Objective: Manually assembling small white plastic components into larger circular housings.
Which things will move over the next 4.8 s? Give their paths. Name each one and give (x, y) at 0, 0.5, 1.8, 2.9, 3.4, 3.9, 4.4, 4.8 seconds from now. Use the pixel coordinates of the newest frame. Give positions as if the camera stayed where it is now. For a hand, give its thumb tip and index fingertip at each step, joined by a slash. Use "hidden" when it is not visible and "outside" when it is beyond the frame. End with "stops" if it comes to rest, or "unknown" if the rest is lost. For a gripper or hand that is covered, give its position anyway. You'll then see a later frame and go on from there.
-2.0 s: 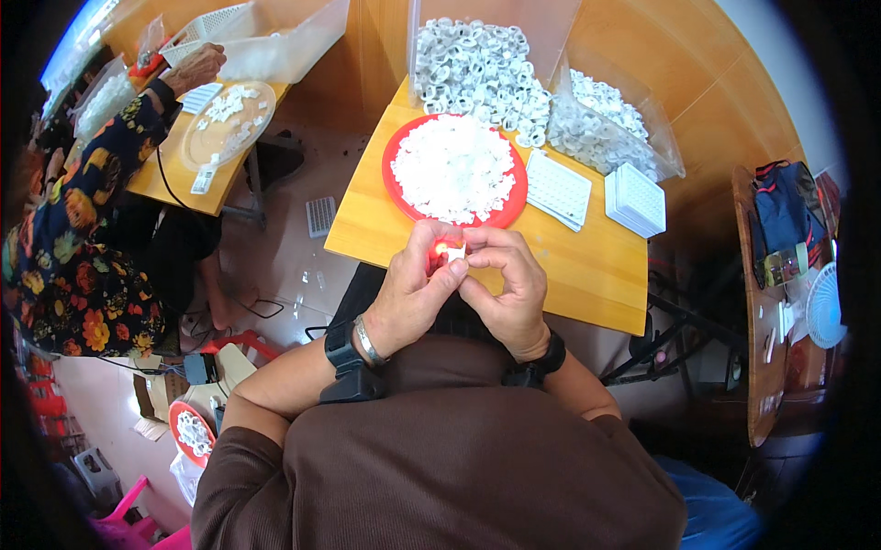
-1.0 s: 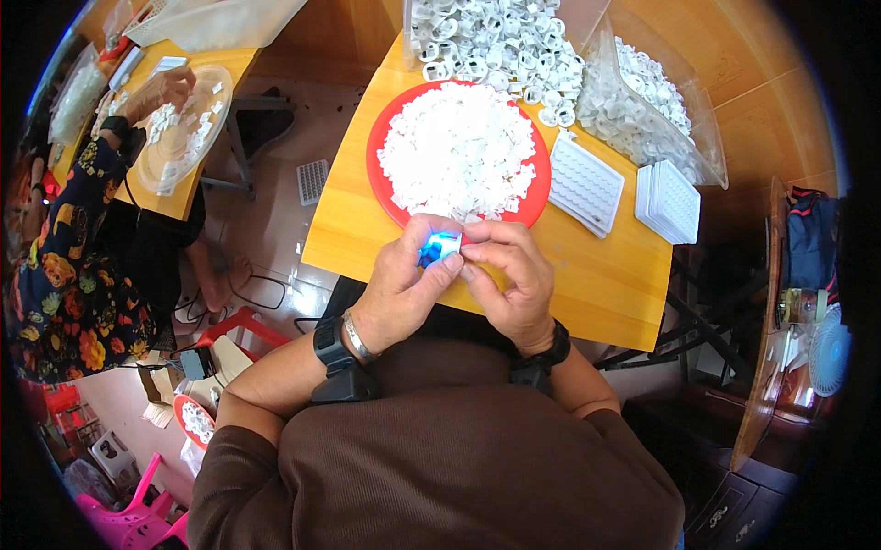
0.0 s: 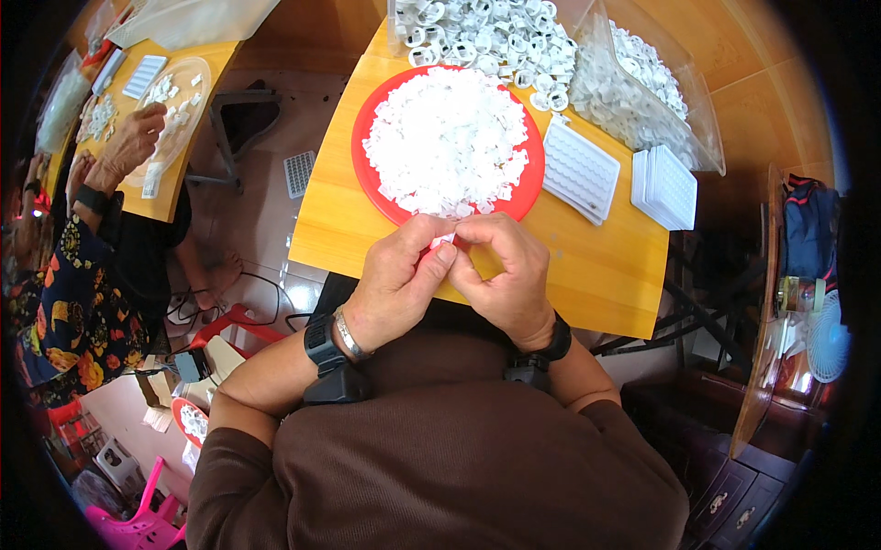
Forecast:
left hand: (446, 249)/(455, 232) (437, 241)/(451, 224) (424, 246)/(436, 234) (413, 257)/(426, 248) (416, 253)/(424, 239) (418, 255)/(428, 233) (420, 245)/(434, 217) (420, 243)/(436, 216)
right hand: (458, 250)/(466, 233) (455, 242)/(459, 226) (445, 254)/(451, 241) (438, 272)/(443, 261) (442, 262)/(449, 257) (445, 261)/(452, 255) (455, 244)/(457, 234) (459, 240)/(457, 229)

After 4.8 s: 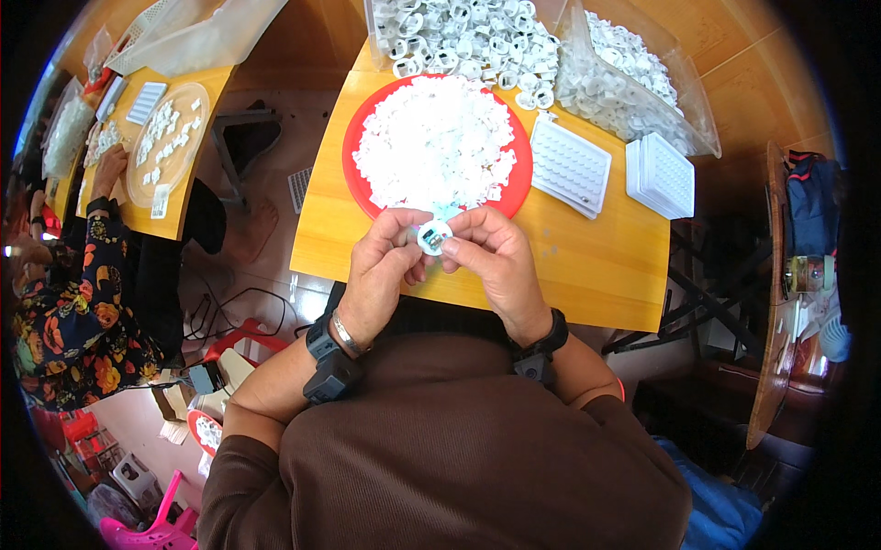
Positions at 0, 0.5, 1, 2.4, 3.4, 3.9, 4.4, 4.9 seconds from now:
left hand: (412, 247)/(427, 221) (413, 248)/(428, 225) (425, 257)/(444, 224) (427, 260)/(444, 224) (413, 238)/(436, 217) (426, 250)/(435, 237) (425, 249)/(431, 236) (437, 251)/(431, 243)
right hand: (449, 242)/(447, 232) (446, 244)/(444, 232) (438, 242)/(448, 231) (443, 241)/(453, 233) (452, 246)/(459, 238) (444, 251)/(448, 237) (441, 260)/(446, 240) (448, 255)/(446, 236)

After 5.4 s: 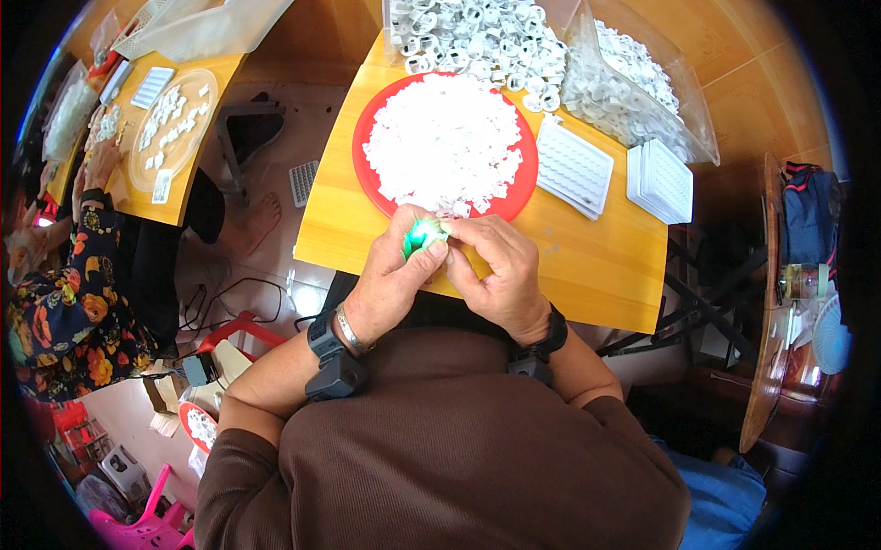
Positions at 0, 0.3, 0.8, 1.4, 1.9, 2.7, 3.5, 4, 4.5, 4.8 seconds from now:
left hand: (439, 243)/(435, 238) (439, 244)/(435, 235) (440, 242)/(433, 227) (437, 236)/(433, 223) (435, 235)/(433, 220) (434, 239)/(433, 222) (418, 222)/(434, 217) (421, 219)/(439, 217) (416, 213)/(435, 212) (412, 210)/(434, 210)
right hand: (453, 249)/(452, 225) (450, 252)/(449, 225) (435, 260)/(453, 238) unknown

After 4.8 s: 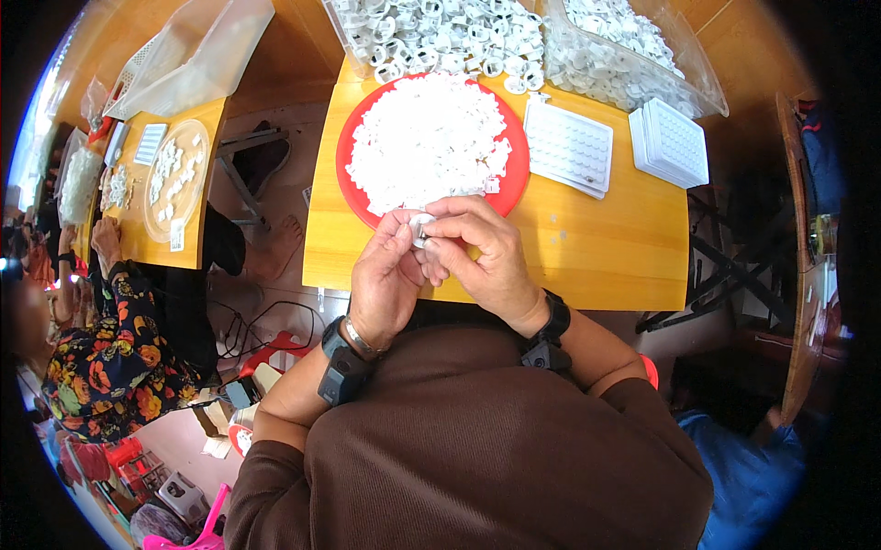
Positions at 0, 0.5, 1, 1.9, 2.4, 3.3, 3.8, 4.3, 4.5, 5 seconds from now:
white circular LED housing: (423, 230) (432, 225) (428, 223) (427, 224) (428, 225) (390, 201) (399, 198) (420, 205) (426, 206) (407, 191)
left hand: (399, 224)/(423, 219) (401, 215)/(427, 212) (408, 220)/(424, 215) (406, 220)/(423, 214) (412, 220)/(425, 217) (384, 200)/(395, 191) (396, 188)/(402, 189) (415, 215)/(407, 191) (426, 219)/(419, 192) (425, 207)/(442, 185)
right hand: (433, 246)/(433, 230) (430, 258)/(440, 250) (432, 245)/(443, 222) (431, 247)/(444, 225) (431, 245)/(441, 225) (406, 203)/(411, 207) (411, 196)/(406, 202) (431, 200)/(423, 194) (429, 204)/(424, 196) (437, 196)/(427, 179)

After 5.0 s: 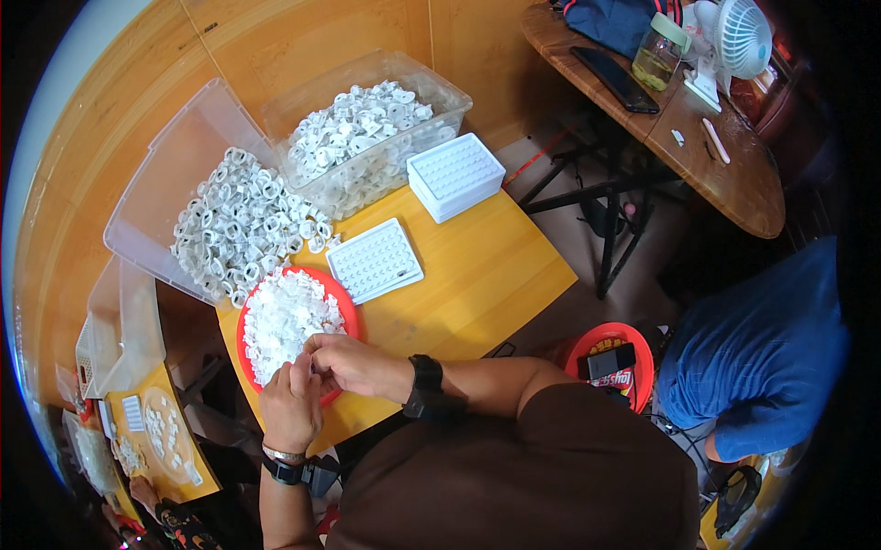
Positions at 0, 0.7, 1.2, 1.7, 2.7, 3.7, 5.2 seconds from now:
white circular LED housing: (287, 378) (265, 374) (286, 549) hidden hidden hidden hidden
left hand: (308, 378)/(306, 358) (266, 383)/(269, 372) outside outside outside (314, 404)/(315, 393) (311, 403)/(310, 399)
right hand: (313, 365)/(300, 359) (318, 345)/(305, 347) (322, 326)/(313, 327) (314, 327)/(307, 327) (312, 326)/(307, 328) (358, 326)/(361, 320) (329, 282)/(331, 274)

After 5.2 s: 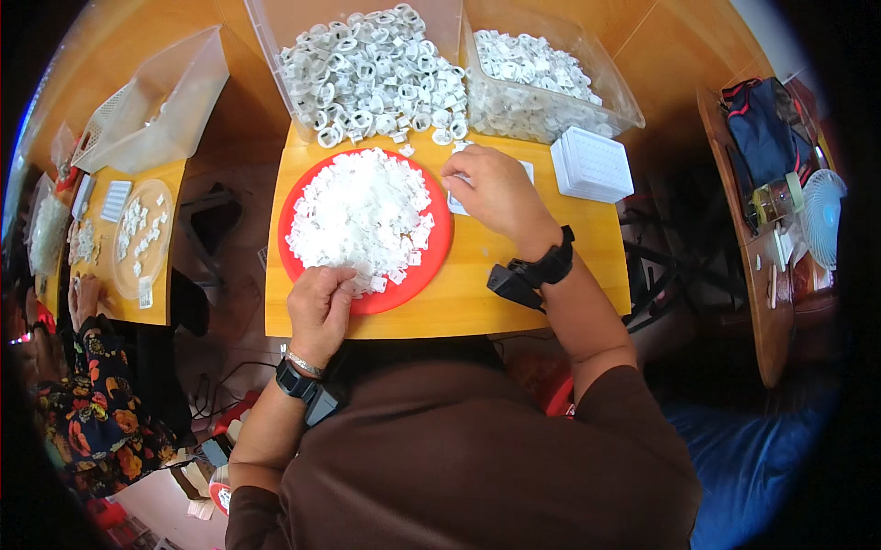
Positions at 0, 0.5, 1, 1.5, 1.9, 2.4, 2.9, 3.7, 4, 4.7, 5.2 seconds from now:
white circular LED housing: hidden (399, 129) (399, 144) (379, 229) (376, 236) (366, 266) (363, 269) (370, 277) (377, 281) (377, 290) (370, 285)
small silver button battery: hidden hidden hidden (491, 176) (491, 176) (491, 176) (498, 176) (436, 217) hidden hidden hidden
left hand: (345, 284)/(348, 278) (336, 288)/(338, 281) (340, 250)/(347, 237) (359, 231)/(375, 219) (355, 243)/(363, 226) (344, 258)/(355, 249) (341, 264)/(360, 261) (346, 272)/(366, 267) (354, 278)/(370, 270) (359, 285)/(376, 280) (346, 278)/(365, 276)
right hand: (450, 176)/(451, 171) (405, 133)/(404, 134) (413, 156)/(408, 145) (393, 243)/(388, 222) (382, 254)/(385, 222) (381, 277)/(376, 244) (503, 181)/(505, 174) (450, 214)/(453, 209) (392, 276)/(395, 271) (441, 226)/(444, 221) (491, 179)/(494, 175)

